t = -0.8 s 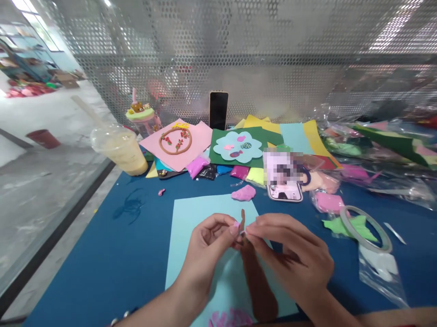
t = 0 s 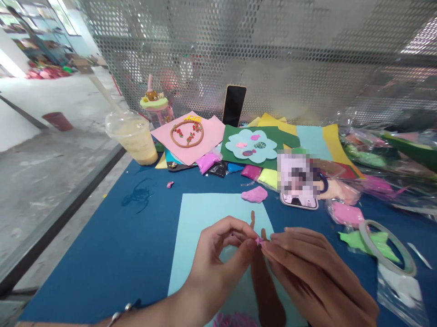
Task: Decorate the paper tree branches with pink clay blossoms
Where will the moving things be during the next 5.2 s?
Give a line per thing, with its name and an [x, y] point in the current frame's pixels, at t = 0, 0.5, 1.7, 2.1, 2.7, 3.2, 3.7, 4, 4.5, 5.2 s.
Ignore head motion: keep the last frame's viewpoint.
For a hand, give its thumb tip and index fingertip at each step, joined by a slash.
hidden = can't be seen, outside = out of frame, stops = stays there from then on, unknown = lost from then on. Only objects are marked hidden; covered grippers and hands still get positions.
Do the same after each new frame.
small pink clay blossom: [258, 241] [263, 242] [256, 237] [256, 235] [254, 230] [256, 230] [255, 231] [256, 232] [254, 232] [257, 240]
tiny pink clay petal: [262, 243] [267, 243] [297, 243] [297, 228] [298, 227] [300, 231] [300, 233] [300, 232] [301, 240] [265, 230]
left hand: [265, 236]/[258, 244] [274, 247]/[263, 247] [262, 235]/[255, 248] [266, 237]/[256, 246] [262, 232]/[255, 244] [263, 232]/[256, 241] [263, 235]/[255, 244] [262, 235]/[256, 244] [261, 235]/[254, 244] [263, 242]/[256, 250]
right hand: [273, 253]/[269, 249] [276, 249]/[273, 249] [309, 250]/[303, 249] [305, 229]/[296, 224] [323, 254]/[297, 228] [324, 259]/[300, 234] [310, 237]/[304, 230] [310, 235]/[304, 233] [313, 240]/[309, 241] [278, 232]/[272, 232]

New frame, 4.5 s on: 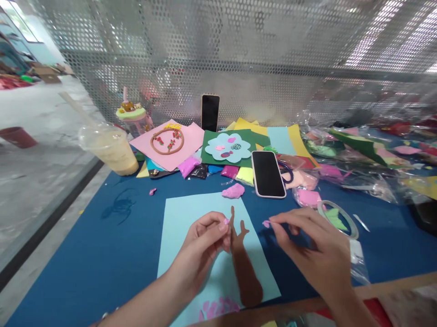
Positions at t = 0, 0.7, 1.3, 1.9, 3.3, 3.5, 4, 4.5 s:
tiny pink clay petal: [266, 223] [234, 218] [230, 220] stops
right hand: [275, 221]/[272, 223] [244, 218]/[239, 219] [238, 227]/[237, 223] [235, 225]/[233, 223] [238, 217]/[233, 219] [239, 216]/[235, 219] [240, 216]/[235, 217] [238, 219]/[233, 222]

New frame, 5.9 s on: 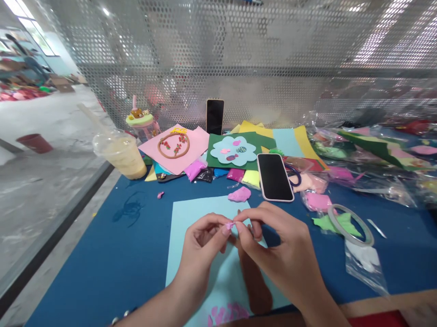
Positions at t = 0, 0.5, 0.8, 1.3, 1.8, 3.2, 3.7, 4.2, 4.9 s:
small pink clay blossom: [229, 226] [229, 226] [232, 224] [232, 226] [236, 232] [234, 224] stops
tiny pink clay petal: hidden hidden hidden hidden [247, 217] [271, 229] stops
right hand: [242, 225]/[236, 227] [242, 226]/[237, 229] [245, 222]/[241, 227] [243, 222]/[240, 228] [251, 214]/[250, 220] [290, 247]/[271, 230] [291, 243]/[275, 231] [276, 230]/[271, 228] [279, 228]/[273, 227]

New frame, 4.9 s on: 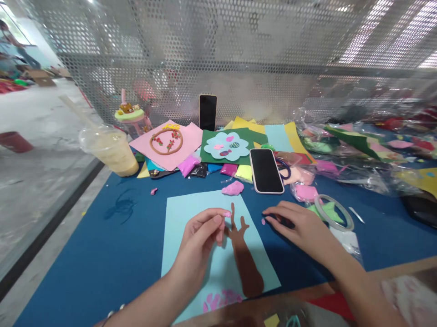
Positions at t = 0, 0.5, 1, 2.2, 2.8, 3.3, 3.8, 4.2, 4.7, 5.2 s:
small pink clay blossom: [227, 214] [228, 214] [234, 219] stops
tiny pink clay petal: [264, 222] [265, 221] [265, 218] [266, 211] [262, 213] [263, 218] [265, 221] stops
left hand: [225, 215]/[229, 217] [225, 217]/[230, 218] [232, 222]/[238, 224] stops
right hand: [270, 219]/[264, 218] [270, 219]/[266, 222] [271, 216]/[266, 218] [270, 212]/[265, 211] [265, 211]/[262, 214] [278, 229]/[263, 219] [280, 231]/[262, 217] [282, 236]/[266, 225] stops

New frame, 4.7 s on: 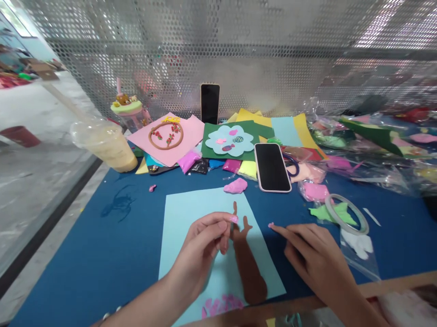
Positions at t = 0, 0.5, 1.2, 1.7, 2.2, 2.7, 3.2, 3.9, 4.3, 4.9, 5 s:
small pink clay blossom: [235, 219] [235, 221] [236, 221] [235, 221] [233, 218] [234, 220] [234, 220] [238, 216] [238, 213] [232, 208] [232, 207]
tiny pink clay petal: [271, 225] [270, 224] [271, 225] [270, 226] [270, 225] [271, 224] [271, 226] [265, 219] [247, 219] stops
left hand: [231, 222]/[237, 223] [232, 224]/[238, 227] [230, 224]/[238, 227] [231, 222]/[237, 224] [229, 221]/[235, 222] [229, 224]/[236, 224] [229, 224]/[236, 225] [229, 229]/[242, 219] [230, 229]/[241, 216] [225, 229]/[236, 214] [224, 233]/[235, 212]
right hand: [290, 241]/[272, 227] [290, 242]/[270, 226] [293, 242]/[273, 226] [291, 240]/[273, 226] [278, 228]/[273, 229] [278, 224]/[276, 226] [277, 229]/[272, 226] [265, 217]/[264, 218] [249, 217]/[250, 215] [246, 215]/[248, 218] [244, 215]/[245, 217]

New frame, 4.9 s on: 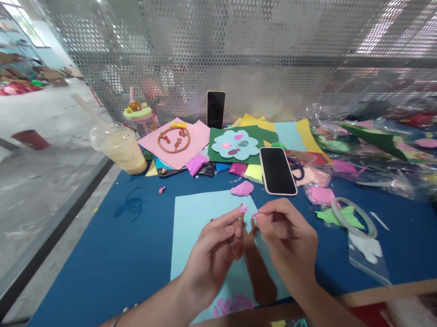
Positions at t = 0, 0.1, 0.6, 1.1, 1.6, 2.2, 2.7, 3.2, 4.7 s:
small pink clay blossom: [244, 208] [244, 206] [248, 207] [248, 213] [235, 223] [227, 217] [230, 220] [232, 222] [234, 230]
left hand: [238, 227]/[247, 213] [237, 231]/[246, 211] [243, 245]/[249, 211] [242, 239]/[248, 216] [236, 224]/[237, 226] [226, 215]/[231, 220] [228, 218]/[230, 228] [232, 220]/[232, 231] [237, 237]/[231, 239]
right hand: [257, 215]/[259, 217] [256, 214]/[255, 217] [252, 212]/[243, 213] [248, 212]/[241, 217] [234, 219]/[234, 226] [230, 226]/[231, 218] [239, 227]/[236, 223] [235, 230]/[234, 226] [291, 232]/[281, 224]

